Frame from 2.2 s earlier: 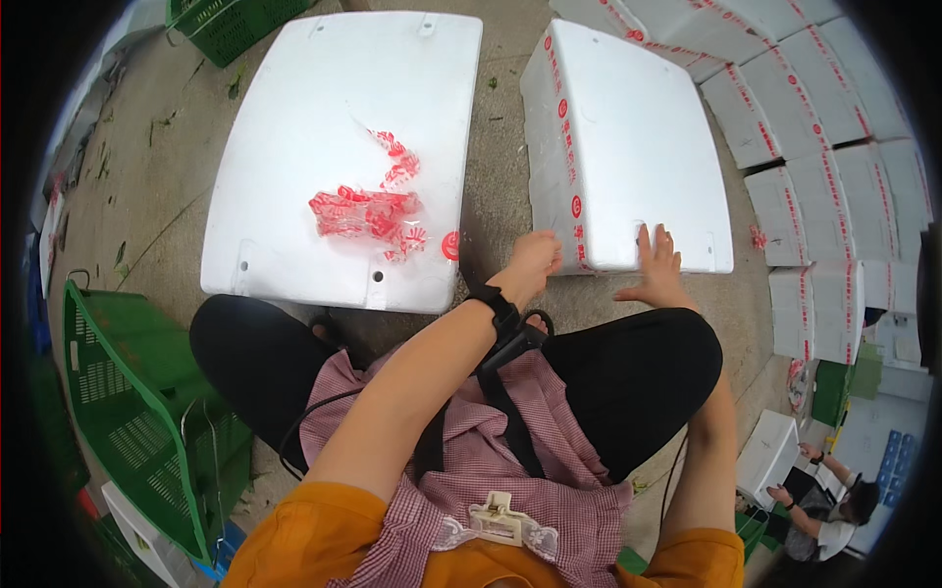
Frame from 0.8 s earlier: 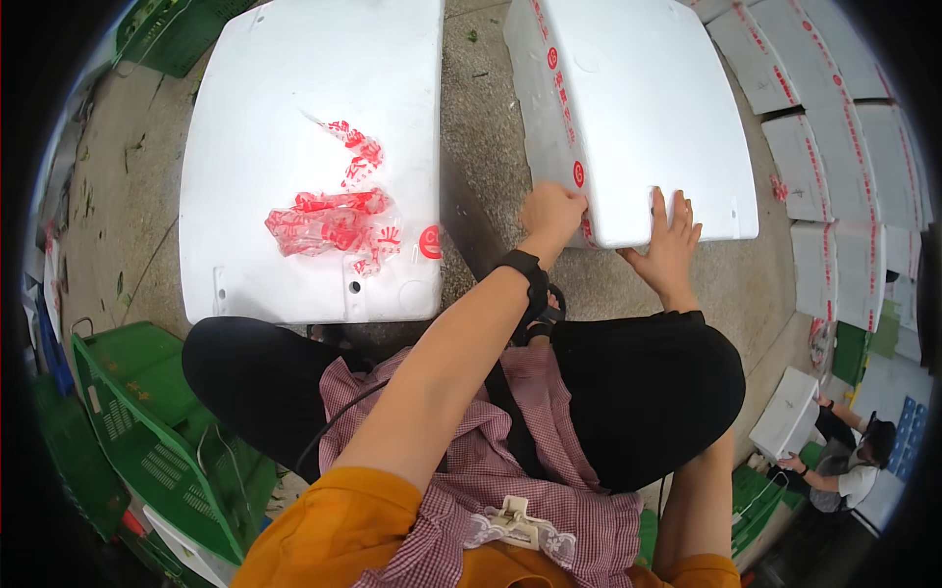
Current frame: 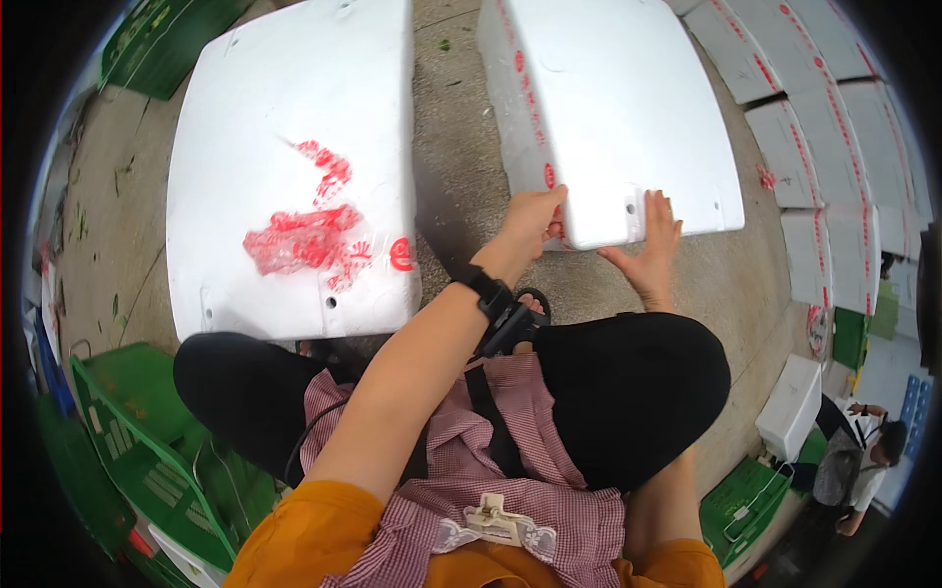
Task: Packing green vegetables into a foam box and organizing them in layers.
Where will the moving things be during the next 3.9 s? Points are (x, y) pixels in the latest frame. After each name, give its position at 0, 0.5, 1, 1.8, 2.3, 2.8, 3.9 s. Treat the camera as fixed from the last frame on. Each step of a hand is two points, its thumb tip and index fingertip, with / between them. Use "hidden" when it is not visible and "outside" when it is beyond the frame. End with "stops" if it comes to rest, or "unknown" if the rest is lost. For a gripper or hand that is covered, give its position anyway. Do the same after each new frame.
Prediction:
white foam box lid: (630, 110) (668, 138) (664, 144) (629, 128) stops
white foam box of green vegetables: (518, 125) (621, 248) (647, 244) (665, 223) (685, 222) stops
long strip of red-printed clear tape: (531, 103) (651, 243) (658, 234) (703, 168) (702, 178) stops
left hand: (566, 187)/(564, 198) (572, 195)/(524, 181) (590, 247)/(548, 162) (527, 165)/(531, 109) unknown
right hand: (599, 250)/(646, 192) (735, 231)/(752, 230) (731, 211)/(722, 208) (612, 283)/(626, 275) (637, 253)/(629, 242) (633, 242)/(629, 235) (642, 234)/(632, 237)

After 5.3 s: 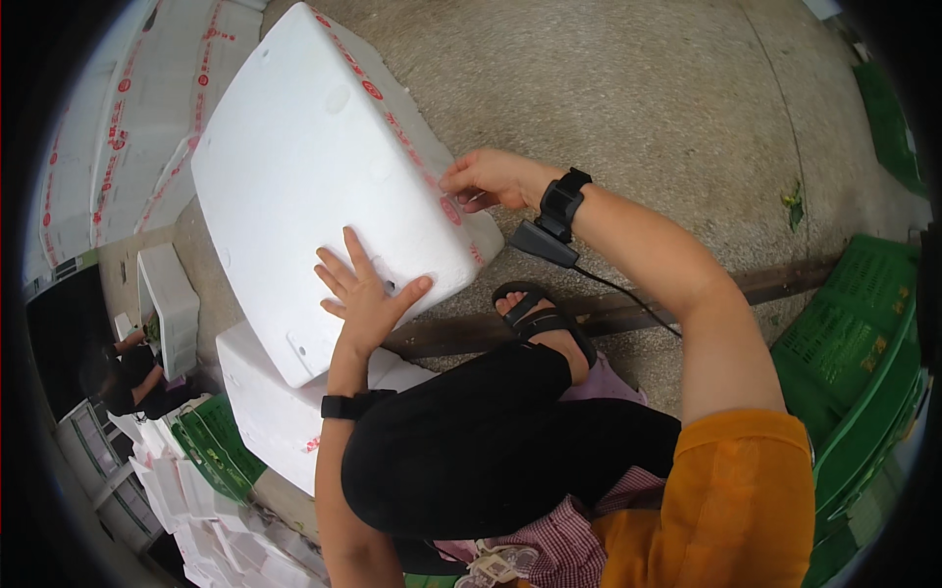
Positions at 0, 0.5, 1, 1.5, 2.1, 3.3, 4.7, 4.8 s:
white foam box lid: (312, 191) (312, 191) (312, 191) (312, 191) (318, 201) (272, 284) (312, 191) (312, 191)
white foam box of green vegetables: (412, 140) (412, 140) (412, 140) (412, 140) (445, 209) (339, 424) (401, 126) (401, 126)
short strip of red-printed clear tape: (453, 216) (452, 213) (455, 209) (500, 273) (478, 338) (272, 525) hidden hidden
long strip of red-printed clear tape: (368, 88) (368, 88) (368, 88) (368, 88) (383, 99) hidden hidden hidden
right hand: (440, 186)/(441, 188) (441, 185)/(446, 189) (433, 183)/(437, 196) (501, 260)/(508, 271) (513, 336)/(515, 351) (277, 414)/(262, 395) (514, 164)/(508, 142) (508, 182)/(503, 157)

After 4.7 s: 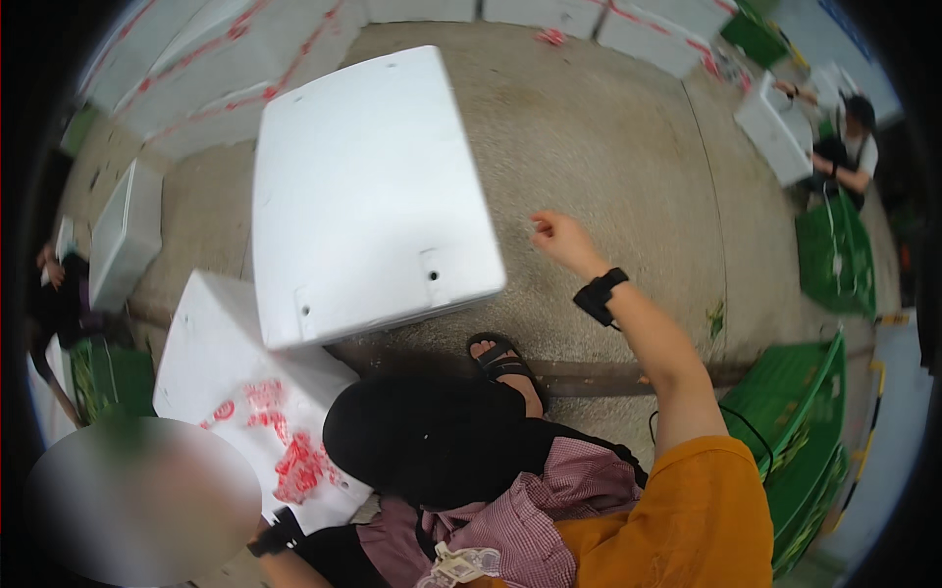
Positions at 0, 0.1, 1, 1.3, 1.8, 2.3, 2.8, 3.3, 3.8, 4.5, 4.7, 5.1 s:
white foam box lid: (368, 198) (368, 198) (368, 198) (368, 198) (368, 198) (368, 198) (368, 198) (368, 198) (369, 189) (370, 200) (365, 205) (403, 190)
white foam box of green vegetables: (412, 319) (412, 319) (412, 319) (412, 319) (412, 319) (412, 319) (412, 319) (412, 319) hidden hidden hidden (324, 323)
short strip of red-printed clear tape: hidden hidden (232, 263) (303, 246) (385, 237) (375, 244) (383, 239) (371, 247) (362, 296) (377, 308) (375, 312) (334, 264)
long strip of red-printed clear tape: hidden hidden (468, 128) (468, 128) (476, 133) (480, 143) (570, 66) (529, 250) stops
left hand: (180, 447)/(167, 438) (176, 440)/(171, 431) (168, 299)/(171, 286) (231, 268)/(251, 253) (375, 246)/(373, 249) (356, 248)/(355, 252) (366, 238)/(367, 243) (356, 246)/(356, 250) (353, 299)/(361, 304) (381, 309)/(378, 327) (376, 311)/(374, 328) (345, 255)/(348, 256)
right hand: (536, 236)/(535, 220) (527, 247)/(527, 230) (488, 219)/(483, 209) (487, 218)/(482, 210) (485, 214)/(488, 215) (498, 197)/(500, 198) (619, 88)/(622, 96) (592, 181)/(589, 183) (457, 118)/(459, 89) (415, 62)/(427, 40) (407, 64)/(424, 51) (495, 75)/(519, 65)

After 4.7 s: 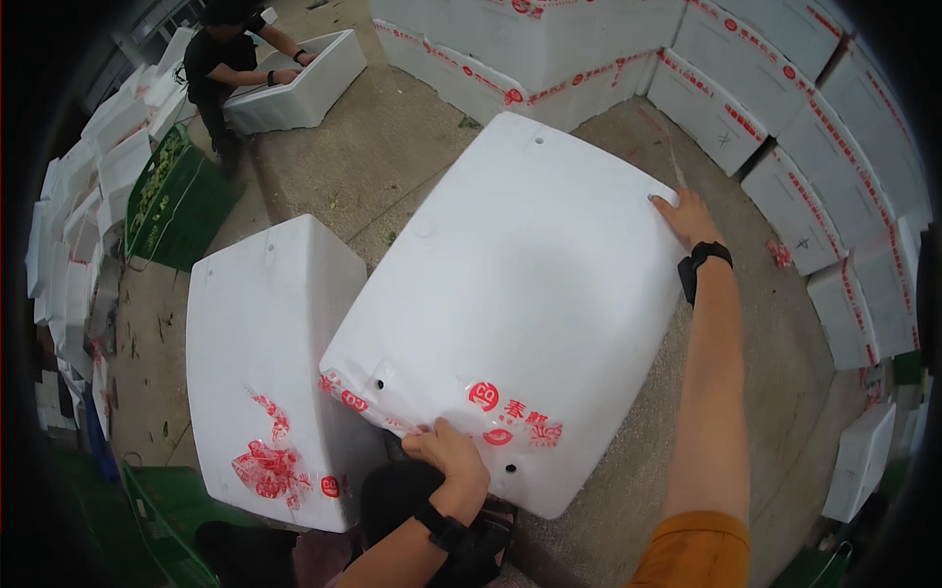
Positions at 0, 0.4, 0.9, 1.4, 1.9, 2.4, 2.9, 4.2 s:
white foam box lid: (512, 309) (556, 306) (575, 323) (585, 346) stops
white foam box of green vegetables: hidden (388, 377) (428, 439) (491, 521) stops
short strip of red-printed clear tape: (439, 419) (438, 359) (442, 329) (327, 415) (313, 396) (323, 391) (328, 394) (444, 416)
left hand: (440, 422)/(426, 428) (455, 366)/(457, 359) (467, 375)/(488, 367) (334, 424)/(362, 399) (325, 403)/(345, 390) (342, 402)/(357, 386) (338, 398)/(357, 388) (449, 422)/(462, 420)
right hand: (657, 199)/(679, 195) (718, 285)/(742, 286) (707, 444)/(724, 456) (591, 501)/(594, 494) (580, 467)/(576, 464) (587, 459)/(581, 461) (584, 465)/(580, 475) (574, 465)/(563, 464)

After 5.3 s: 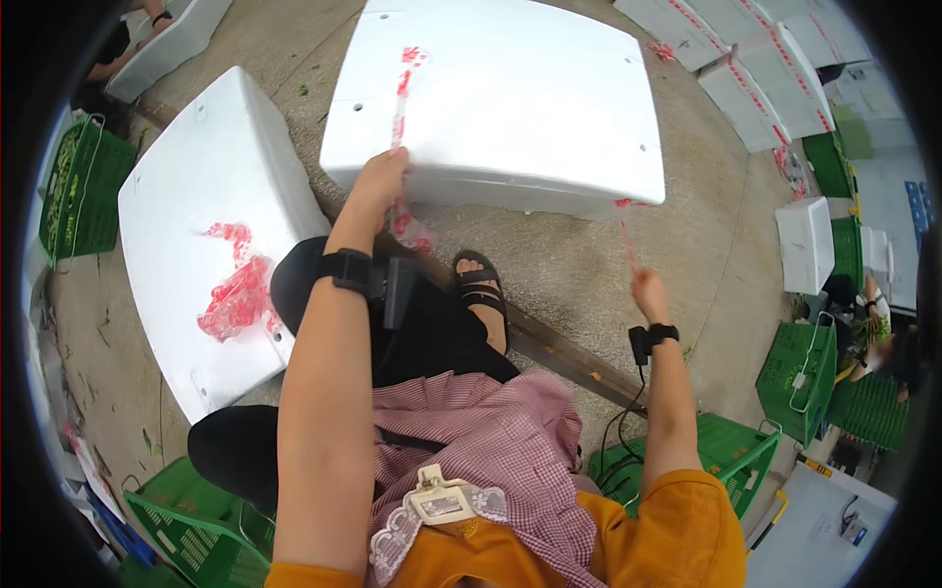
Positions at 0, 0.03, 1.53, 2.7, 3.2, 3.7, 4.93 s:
white foam box lid: (500, 91) (500, 91) (500, 91) (500, 91) (500, 91) (479, 93) (500, 78)
short strip of red-printed clear tape: (399, 147) (409, 140) (362, 211) (448, 231) (493, 235) (527, 190) (301, 139)
long strip of red-printed clear tape: (627, 232) (648, 239) (705, 104) (647, 109) (622, 16) outside hidden
left hand: (412, 148)/(419, 163) (416, 146)/(422, 159) (361, 187)/(362, 161) (448, 176)/(456, 146) (467, 180)/(472, 144) (475, 175)/(479, 130) (272, 165)/(209, 136)
right hand: (640, 278)/(640, 280) (662, 290)/(662, 293) (761, 126)/(761, 124) (635, 94)/(631, 102) outside unknown

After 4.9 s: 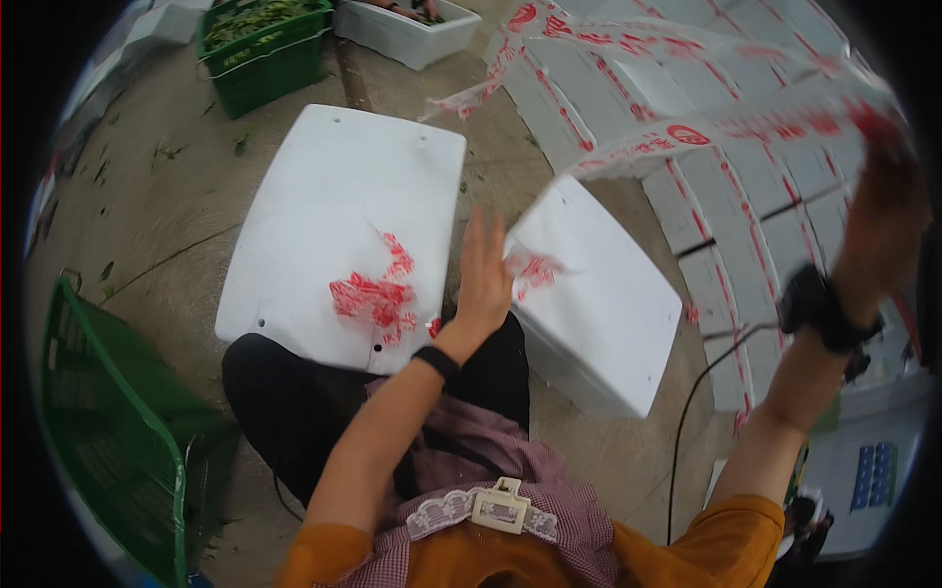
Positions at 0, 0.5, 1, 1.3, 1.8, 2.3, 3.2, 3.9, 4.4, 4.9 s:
white foam box lid: (596, 291) (596, 291) (596, 291) (567, 284) (590, 281) (635, 225) (451, 121) (346, 74) (462, 90) (323, 95)
short strip of red-printed clear tape: (536, 272) (575, 350) (531, 342) (246, 205) hidden hidden hidden hidden hidden hidden
long strip of red-printed clear tape: (706, 129) (685, 379) (557, 265) (251, 119) (299, 273) (333, 270) hidden hidden hidden hidden
crumpled wad of red-printed tape: (372, 301) (372, 301) (372, 301) (372, 301) (372, 301) (371, 306) (233, 303) (179, 321) (99, 282) hidden
left hand: (502, 264)/(496, 214) (669, 388)/(688, 339) (558, 265)/(552, 256) (263, 170)/(273, 165) (326, 292)/(301, 226) (348, 305)/(344, 276) (209, 284)/(201, 258) (124, 297)/(162, 276) (87, 285)/(97, 275) (53, 294)/(57, 290)

